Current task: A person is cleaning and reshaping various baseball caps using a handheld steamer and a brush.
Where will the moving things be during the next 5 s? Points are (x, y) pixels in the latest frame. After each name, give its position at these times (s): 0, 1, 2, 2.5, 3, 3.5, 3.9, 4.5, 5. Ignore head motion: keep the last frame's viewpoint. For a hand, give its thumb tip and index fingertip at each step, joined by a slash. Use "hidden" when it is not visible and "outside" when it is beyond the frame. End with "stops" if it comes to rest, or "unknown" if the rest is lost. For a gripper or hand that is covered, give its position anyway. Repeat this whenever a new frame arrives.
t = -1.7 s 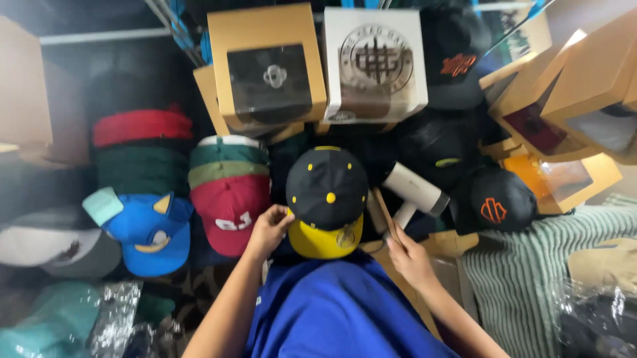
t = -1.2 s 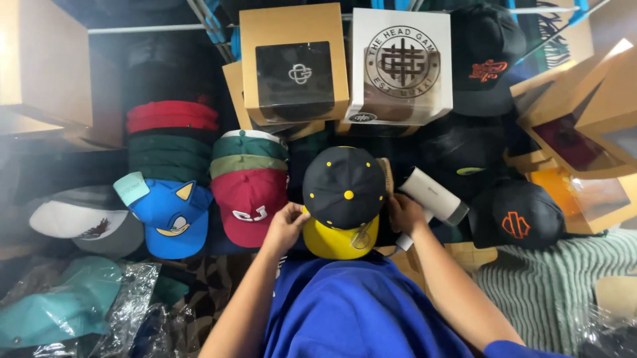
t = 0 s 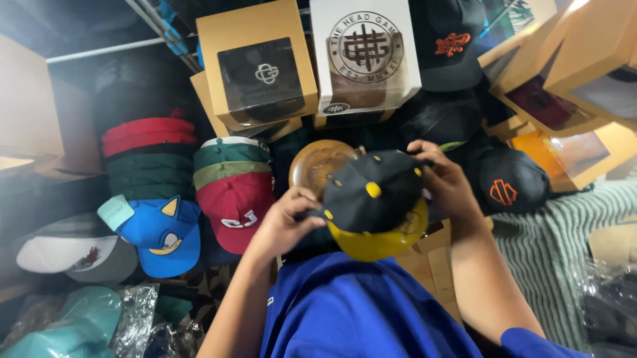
black cap with yellow brim: (376, 203) (338, 218) (333, 226) (412, 172) (463, 39) (453, 46) stops
dark cap with orange logo: (506, 182) (506, 182) (506, 182) (506, 182) (506, 182) (506, 182) (503, 186) (505, 192) (430, 222)
left hand: (326, 223)/(322, 212) (292, 207)/(291, 202) (308, 221)/(313, 219) (379, 169)/(382, 159) (458, 78)/(437, 75) (458, 114)/(439, 116) (485, 182)/(470, 172) (501, 179)/(468, 164) (405, 184)/(404, 168)
right hand: (418, 170)/(411, 163) (369, 179)/(371, 175) (369, 187)/(360, 191) (485, 155)/(447, 148) (490, 75)/(500, 68) (503, 113)/(502, 103) (537, 228)/(536, 223) (484, 227)/(488, 221) (434, 185)/(431, 172)

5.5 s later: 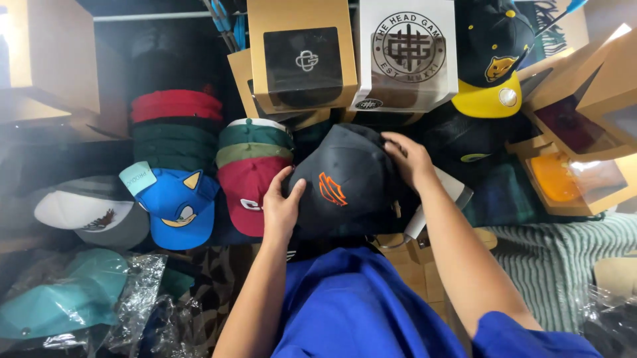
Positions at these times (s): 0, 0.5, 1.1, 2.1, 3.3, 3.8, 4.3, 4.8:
wooden brush: (396, 208) (396, 208) (390, 167) (344, 197) (402, 192) (402, 199) (397, 164) (397, 188)
left hand: (303, 180)/(290, 167) (323, 215)/(317, 223) (345, 217)/(316, 198) (352, 212)/(321, 196) (350, 215)/(318, 206) (349, 217)/(318, 212) (338, 217)/(317, 213) (335, 220)/(319, 218)
right hand: (385, 144)/(382, 134) (369, 127)/(368, 128) (394, 203)/(390, 175) (366, 198)/(354, 194) (415, 216)/(410, 209) (409, 227)/(412, 210) (396, 189)/(404, 175) (389, 210)/(399, 200)

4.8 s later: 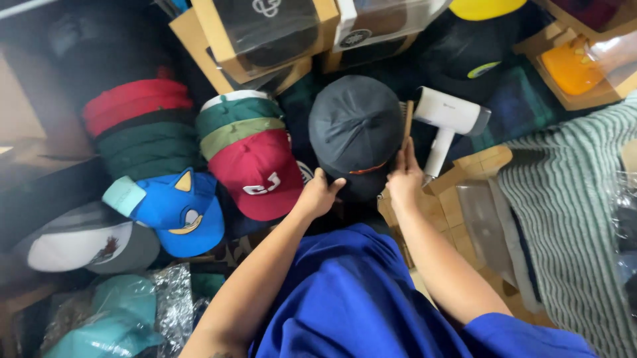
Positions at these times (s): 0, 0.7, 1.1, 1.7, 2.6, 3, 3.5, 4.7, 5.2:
dark cap with orange logo: (356, 134) (355, 135) (354, 134) (345, 120) (350, 141) (342, 140) (378, 128) (381, 131) (382, 137)
wooden brush: (406, 127) (334, 199) (383, 168) (348, 188) (414, 175) (396, 117) (403, 133) stops
white handheld steamer: (450, 115) (450, 115) (450, 115) (450, 115) (450, 115) (450, 115) (440, 115) (435, 55) (400, 31)
left hand: (349, 180)/(331, 182) (340, 201)/(345, 197) (339, 199)/(341, 195) (337, 200)/(339, 197) (348, 193)/(346, 191) (346, 192)/(338, 189) (352, 109)/(343, 88) (360, 105)/(355, 87) (349, 106)/(354, 86)
right hand: (402, 154)/(411, 141) (361, 210)/(348, 202) (400, 191)/(400, 179) (355, 173)/(374, 171) (426, 204)/(420, 186) (397, 135)/(400, 124) (417, 142)/(429, 140) (453, 98)/(450, 76) (427, 71)/(426, 30)

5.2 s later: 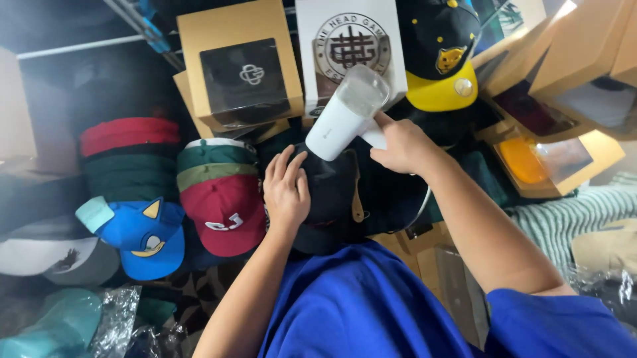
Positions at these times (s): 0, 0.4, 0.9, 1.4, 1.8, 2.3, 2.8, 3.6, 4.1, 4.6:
dark cap with orange logo: (323, 199) (322, 199) (316, 196) (317, 195) (321, 190) (312, 189) (315, 181) (322, 204) (320, 203) (325, 195)
white handheld steamer: (347, 114) (307, 128) (383, 131) (394, 186) (389, 209) (371, 245) (328, 264) (284, 193) (235, 156) (313, 125)
left hand: (298, 168)/(304, 152) (290, 171)/(281, 148) (297, 169)/(290, 153) (294, 169)/(289, 154) (299, 168)/(292, 151) (273, 181)/(269, 162) (287, 214)/(291, 215) (296, 236)/(299, 235) (290, 240)/(290, 238) (296, 239)/(295, 236)
right hand: (366, 150)/(372, 116) (348, 152)/(328, 120) (400, 168)/(404, 152) (395, 222)/(396, 211) (385, 244)/(386, 235) (367, 270)/(376, 272) (347, 277)/(353, 287) (318, 218)/(320, 205) (284, 171)/(261, 141) (341, 153)/(352, 135)

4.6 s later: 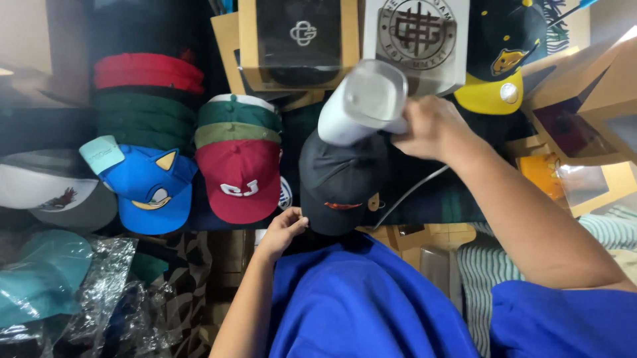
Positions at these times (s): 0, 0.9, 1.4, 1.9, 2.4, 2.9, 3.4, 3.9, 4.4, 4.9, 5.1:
wooden brush: (374, 200) (374, 200) (371, 171) (408, 150) (390, 129) (368, 138) (323, 134) (284, 173) (389, 127) (382, 137) (391, 196)
white handheld steamer: (362, 103) (431, 185) (437, 189) stops
left hand: (308, 219)/(307, 215) (311, 172)/(295, 145) (360, 181)/(337, 138) (361, 184)/(330, 135) (361, 197)/(318, 130) (359, 197)/(309, 135) (354, 205)/(295, 157) (322, 220)/(311, 206) (318, 222)/(309, 210) (326, 217)/(317, 210) (322, 213)/(311, 203)
right hand: (388, 139)/(400, 122) (428, 207)/(429, 205) (372, 200)/(372, 180) (417, 181)/(421, 152) (408, 147)/(402, 131) (386, 154)/(385, 147) (343, 140)/(341, 139) (289, 162)/(303, 158) (406, 138)/(395, 132) (384, 161)/(387, 140) (402, 219)/(401, 200)

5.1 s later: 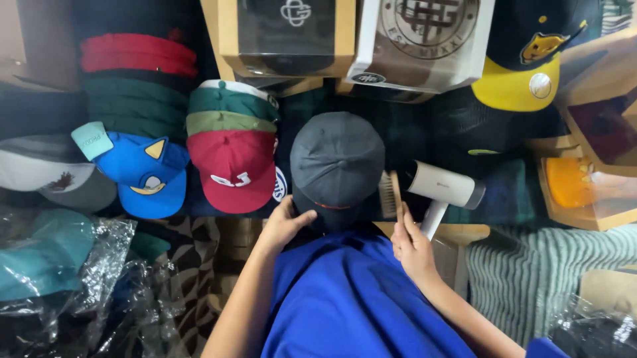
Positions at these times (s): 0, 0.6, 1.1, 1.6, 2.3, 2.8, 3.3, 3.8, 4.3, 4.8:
wooden brush: (393, 197) (367, 229) (344, 231) (340, 233) (403, 244) (369, 152) (295, 219) (323, 103) (385, 183) (365, 217)
left hand: (317, 212)/(307, 200) (321, 204)/(304, 189) (313, 203)/(302, 186) (301, 199)/(304, 191) (296, 188)/(305, 195) (306, 208)/(306, 205) (308, 213)/(307, 196) (303, 208)/(303, 200) (314, 205)/(304, 178) (317, 201)/(305, 185)
right hand: (400, 224)/(402, 203) (371, 256)/(376, 238) (335, 258)/(349, 244) (330, 261)/(346, 245) (392, 270)/(399, 258) (371, 183)/(374, 175) (328, 215)/(327, 215) (338, 106)/(324, 99) (388, 208)/(395, 185) (362, 247)/(372, 230)

